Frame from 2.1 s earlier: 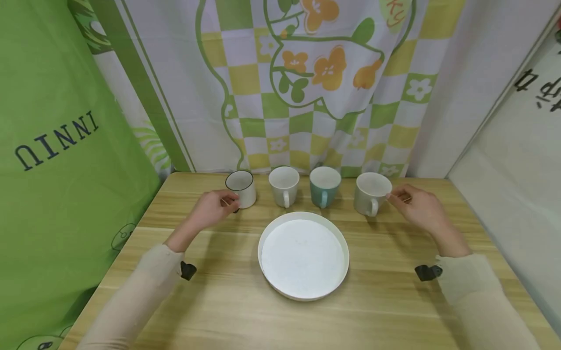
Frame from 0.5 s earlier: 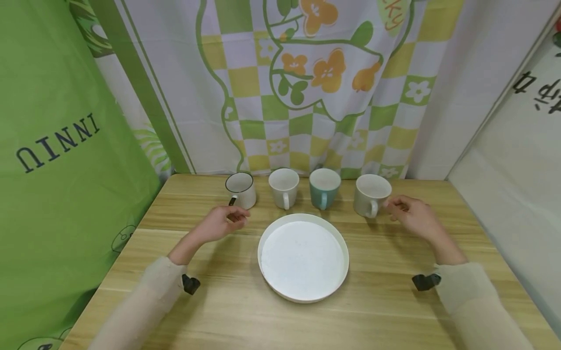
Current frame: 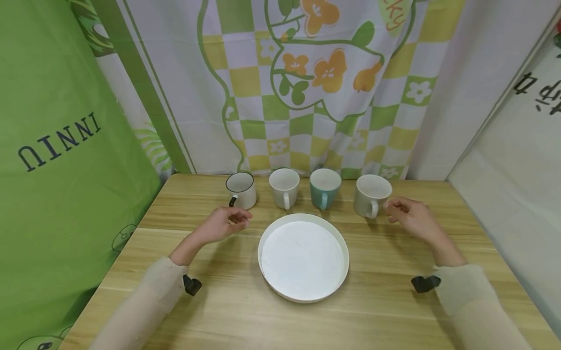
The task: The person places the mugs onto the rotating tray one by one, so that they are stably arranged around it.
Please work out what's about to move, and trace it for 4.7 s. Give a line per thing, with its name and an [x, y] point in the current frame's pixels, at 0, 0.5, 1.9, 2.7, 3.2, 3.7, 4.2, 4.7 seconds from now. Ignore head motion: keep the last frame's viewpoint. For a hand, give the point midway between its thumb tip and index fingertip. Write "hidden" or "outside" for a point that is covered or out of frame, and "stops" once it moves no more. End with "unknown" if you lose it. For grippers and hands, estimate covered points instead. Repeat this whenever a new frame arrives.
left hand: [255, 221] [256, 224] [262, 231] [266, 234] stops

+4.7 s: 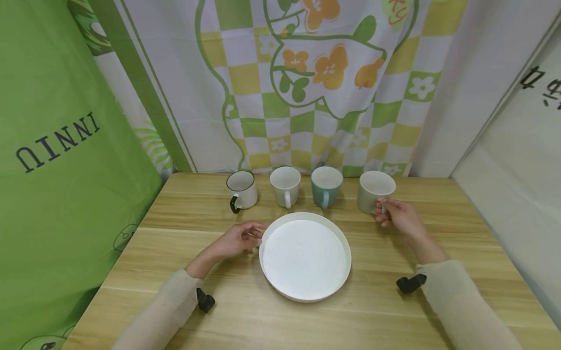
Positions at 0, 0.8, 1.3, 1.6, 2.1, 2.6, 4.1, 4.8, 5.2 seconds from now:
large white mug: [376, 192] [375, 191] [376, 191] [377, 191] [377, 193] [375, 193] [367, 192] [360, 195] [353, 196]
right hand: [382, 202] [382, 203] [384, 202] [385, 202] [387, 204] [386, 205] [379, 207] [373, 211] [368, 213]

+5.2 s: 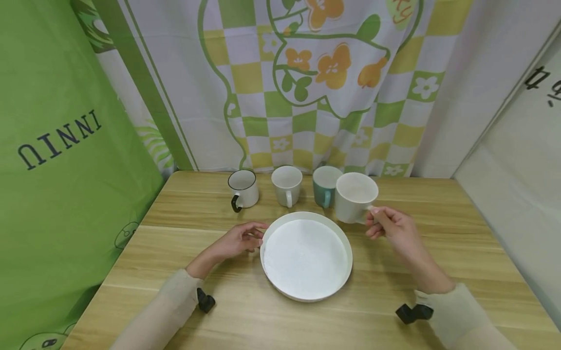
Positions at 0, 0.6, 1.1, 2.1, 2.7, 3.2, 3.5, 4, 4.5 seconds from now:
large white mug: [355, 196] [345, 200] [338, 203] [323, 208] [315, 210] [308, 212] [303, 215] [295, 218] [291, 219]
right hand: [370, 213] [363, 216] [355, 220] [343, 224] [335, 225] [328, 227] [323, 229] [316, 231] [311, 232]

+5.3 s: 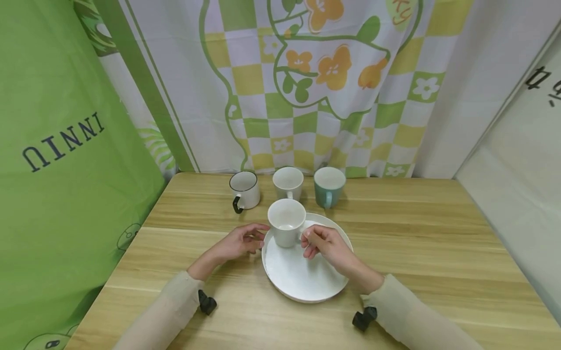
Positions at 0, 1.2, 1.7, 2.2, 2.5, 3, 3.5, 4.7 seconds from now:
right hand: [307, 235] [306, 236] [308, 231] [312, 223] [312, 221] [312, 216] [311, 212] [330, 202]

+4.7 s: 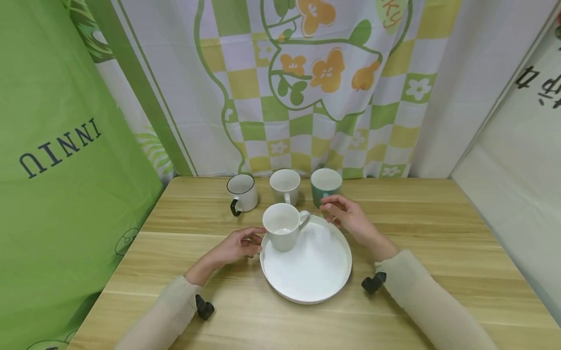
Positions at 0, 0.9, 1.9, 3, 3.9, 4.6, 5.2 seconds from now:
right hand: [327, 203] [337, 197] [333, 201] [331, 203] [343, 199] [338, 197] [339, 197]

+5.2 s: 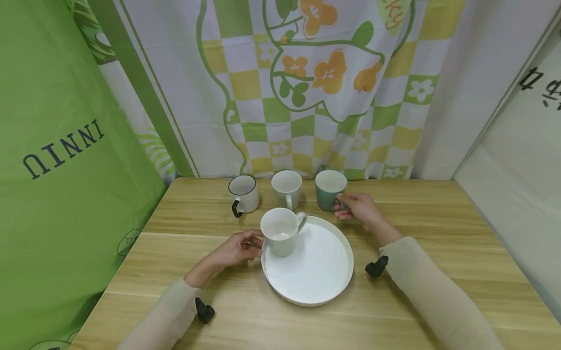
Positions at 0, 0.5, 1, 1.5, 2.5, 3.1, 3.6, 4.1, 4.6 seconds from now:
teal mug: [330, 190] [330, 190] [331, 190] [333, 191] [335, 192] [335, 193] [334, 196] [333, 201] [331, 207]
right hand: [340, 198] [341, 198] [342, 199] [344, 200] [349, 201] [349, 204] [350, 207] [350, 213] [350, 220]

